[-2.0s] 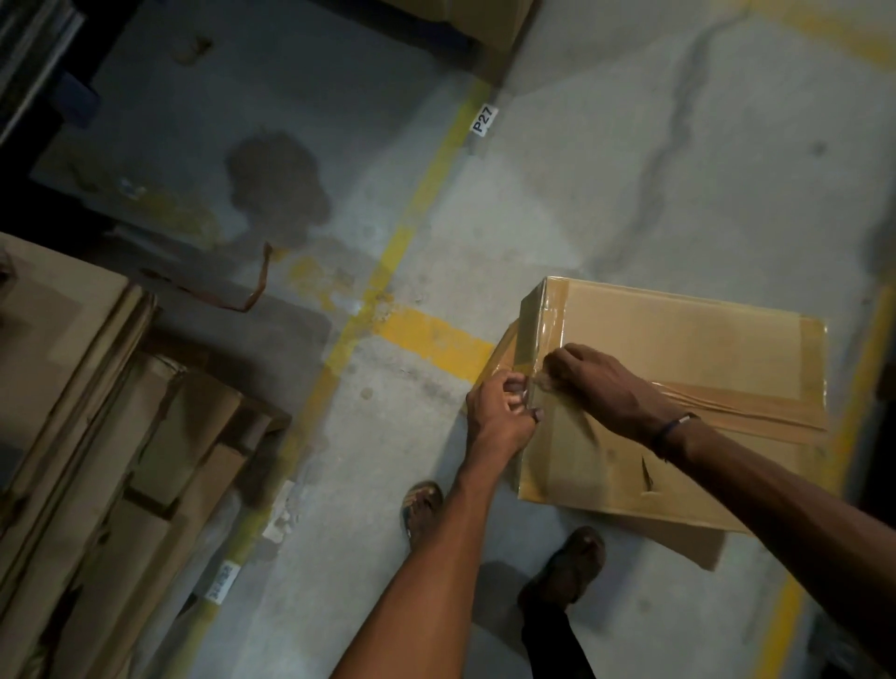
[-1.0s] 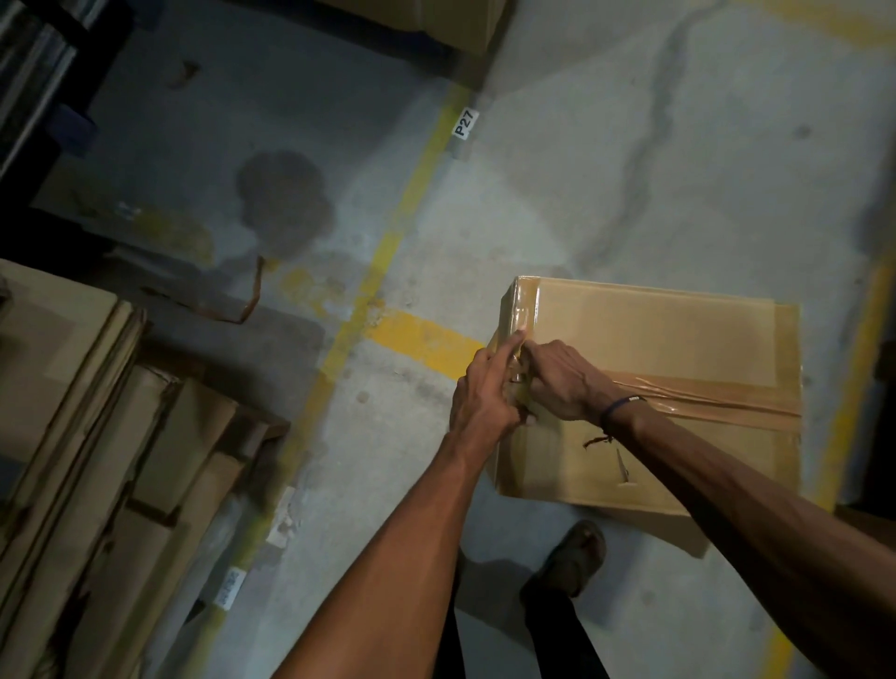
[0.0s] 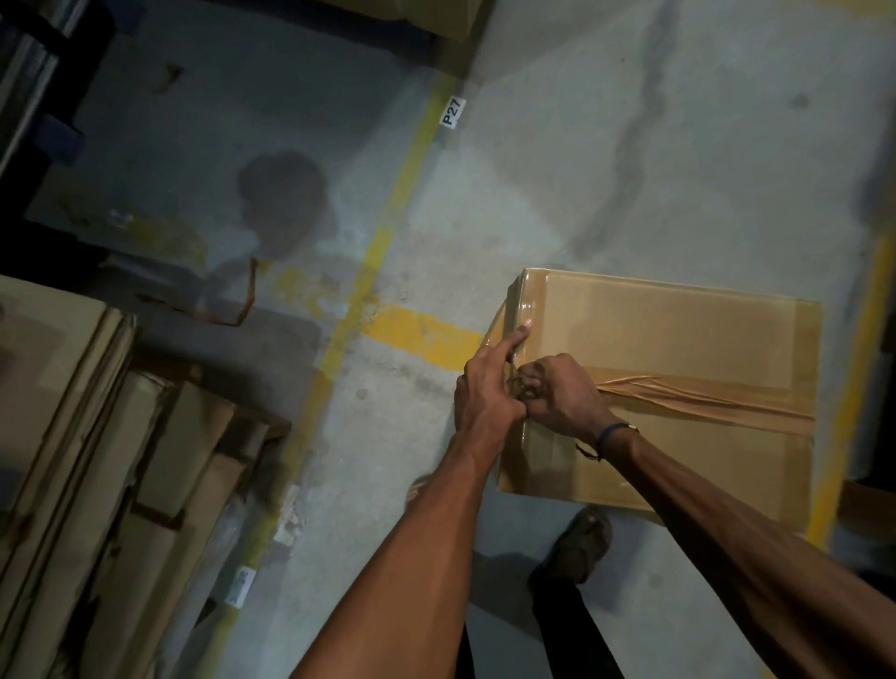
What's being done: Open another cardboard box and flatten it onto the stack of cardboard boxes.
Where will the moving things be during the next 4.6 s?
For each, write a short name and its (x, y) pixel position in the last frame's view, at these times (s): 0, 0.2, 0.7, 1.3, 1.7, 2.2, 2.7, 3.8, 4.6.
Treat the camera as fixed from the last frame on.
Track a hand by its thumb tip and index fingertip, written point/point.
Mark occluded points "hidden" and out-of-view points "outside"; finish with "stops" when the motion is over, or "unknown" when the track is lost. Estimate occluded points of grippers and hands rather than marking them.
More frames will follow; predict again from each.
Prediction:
left hand: (522, 400)/(528, 320) (510, 399)/(526, 318) (515, 382)/(515, 369) (520, 368)/(515, 363) (510, 364)/(507, 341) (508, 355)/(517, 344) (494, 361)/(500, 355) (492, 359)/(494, 353) (492, 360)/(495, 373)
right hand: (527, 399)/(544, 398) (526, 397)/(542, 393) (515, 372)/(536, 396) (533, 385)/(538, 363) (540, 379)/(536, 369) (534, 382)/(531, 369) (533, 377)/(534, 372) stops

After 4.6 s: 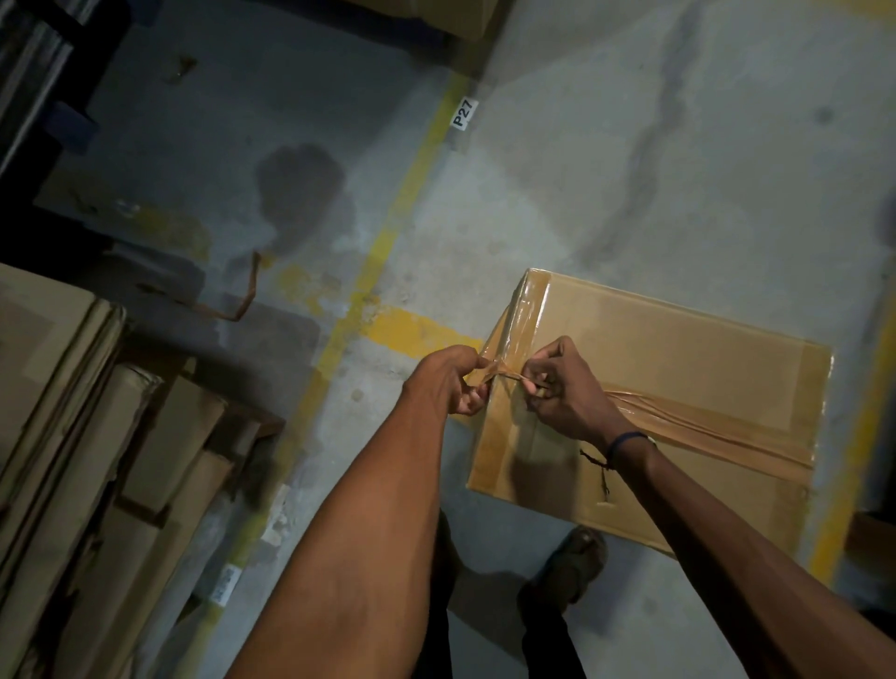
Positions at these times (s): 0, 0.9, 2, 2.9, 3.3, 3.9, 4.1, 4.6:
cardboard box with hazard label: (652, 417) (651, 417) (651, 415) (671, 430) stops
left hand: (486, 371)/(488, 386) (478, 367)/(491, 378) (483, 288)/(502, 303) (487, 337)/(508, 335) (450, 351)/(472, 357) (459, 370)/(478, 379) (466, 375)/(481, 383) (481, 393)/(491, 396)
right hand: (528, 396)/(526, 392) (530, 388)/(529, 391) (517, 392)/(522, 382) (532, 407)/(521, 353) (529, 407)/(524, 347) (530, 397)/(515, 337) stops

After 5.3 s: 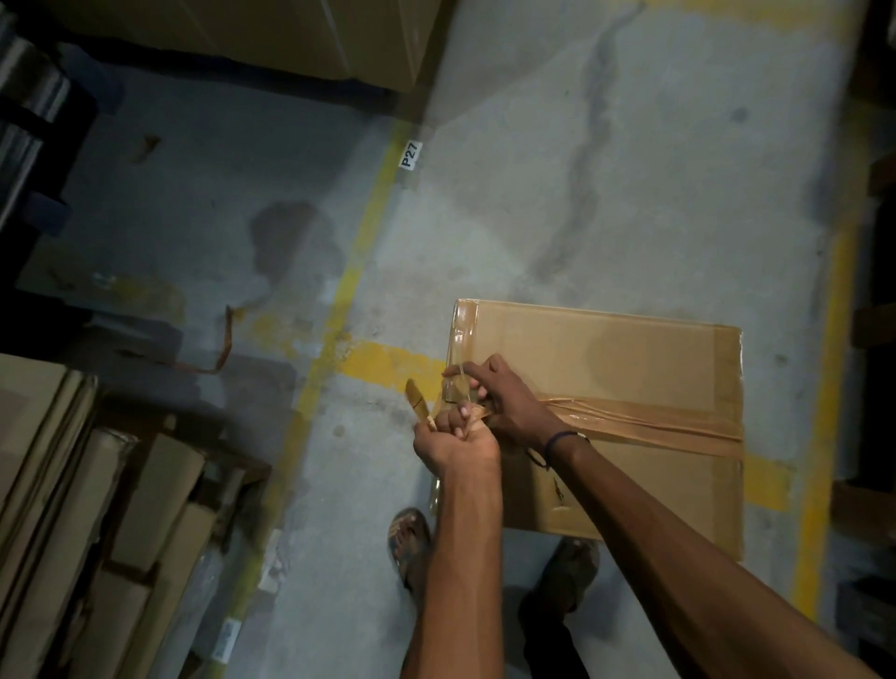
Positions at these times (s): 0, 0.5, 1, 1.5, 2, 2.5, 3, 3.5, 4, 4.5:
cardboard box with hazard label: (595, 423) (592, 426) (597, 433) (610, 449) (609, 434) (605, 431) (608, 431) (599, 430) stops
left hand: (428, 418)/(433, 425) (438, 382)/(448, 394) (445, 388)/(453, 375) (444, 348)/(441, 344) (601, 457)/(580, 386) (577, 456)/(579, 386) (591, 461)/(580, 391) (594, 467)/(576, 391) (588, 471)/(576, 392) (588, 472)/(574, 392)
right hand: (474, 410)/(449, 374) (472, 432)/(493, 452) (495, 420)/(525, 453) (640, 458)/(630, 497) (623, 446)/(631, 421) (739, 455)/(736, 435) (812, 455)/(882, 424) (819, 476)/(814, 458) (680, 436)/(738, 417) (761, 439)/(770, 440)

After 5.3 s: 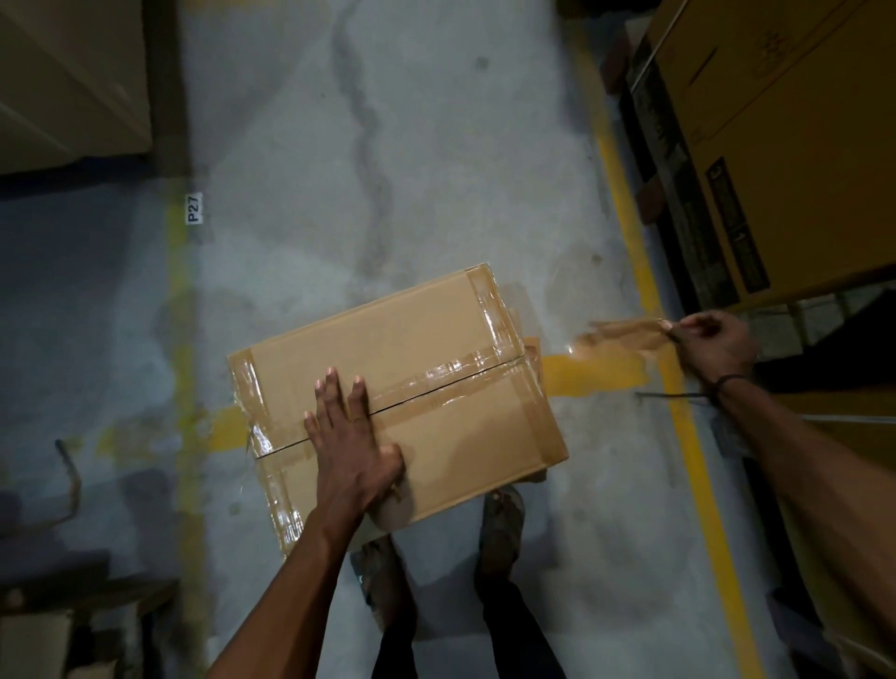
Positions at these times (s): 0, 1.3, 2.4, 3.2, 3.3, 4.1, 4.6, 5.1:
cardboard box with hazard label: (395, 406) (395, 416) (383, 407) (373, 423) (374, 420) (47, 606) hidden hidden
left hand: (390, 454)/(358, 383) (380, 469)/(381, 478) (374, 485)/(366, 475) (188, 578)/(186, 569) (197, 567)/(202, 547) (42, 111)/(123, 219) unknown
right hand: (661, 325)/(677, 330) (527, 354)/(531, 350) (438, 441)/(445, 434) (564, 414)/(543, 373) (548, 386)/(544, 310) (111, 519)/(34, 345) unknown

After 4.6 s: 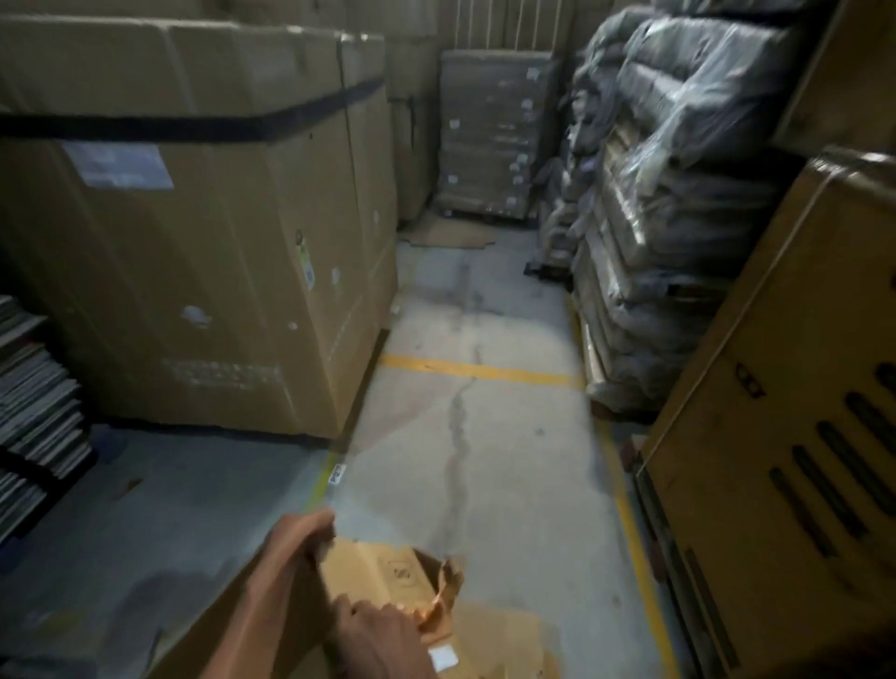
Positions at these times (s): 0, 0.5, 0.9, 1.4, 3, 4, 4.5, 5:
cardboard box with hazard label: (336, 616) (368, 515) (263, 550) (141, 578) outside outside outside outside
right hand: (351, 623)/(354, 595) (493, 425)/(496, 444) (483, 480)/(470, 528) (358, 383)/(340, 373) (282, 275)/(277, 206) (15, 38)/outside (169, 168)/(236, 140) outside

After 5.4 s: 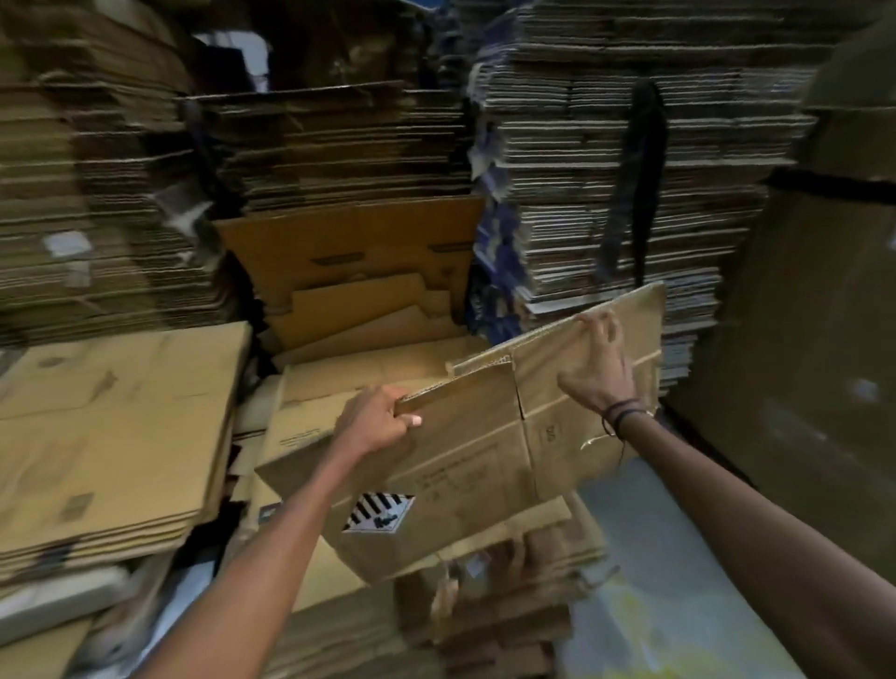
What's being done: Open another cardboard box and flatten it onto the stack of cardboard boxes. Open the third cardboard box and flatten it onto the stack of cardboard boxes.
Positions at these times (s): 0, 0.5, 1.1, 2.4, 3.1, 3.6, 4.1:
cardboard box with hazard label: (483, 437) (389, 404) (392, 412) (444, 415) hidden hidden hidden
left hand: (424, 420)/(422, 393) (329, 373)/(319, 358) (367, 434)/(355, 405) (528, 308)/(528, 280) outside outside outside
right hand: (559, 382)/(576, 324) (430, 331)/(436, 314) (404, 359)/(409, 339) (657, 367)/(698, 336) outside outside outside

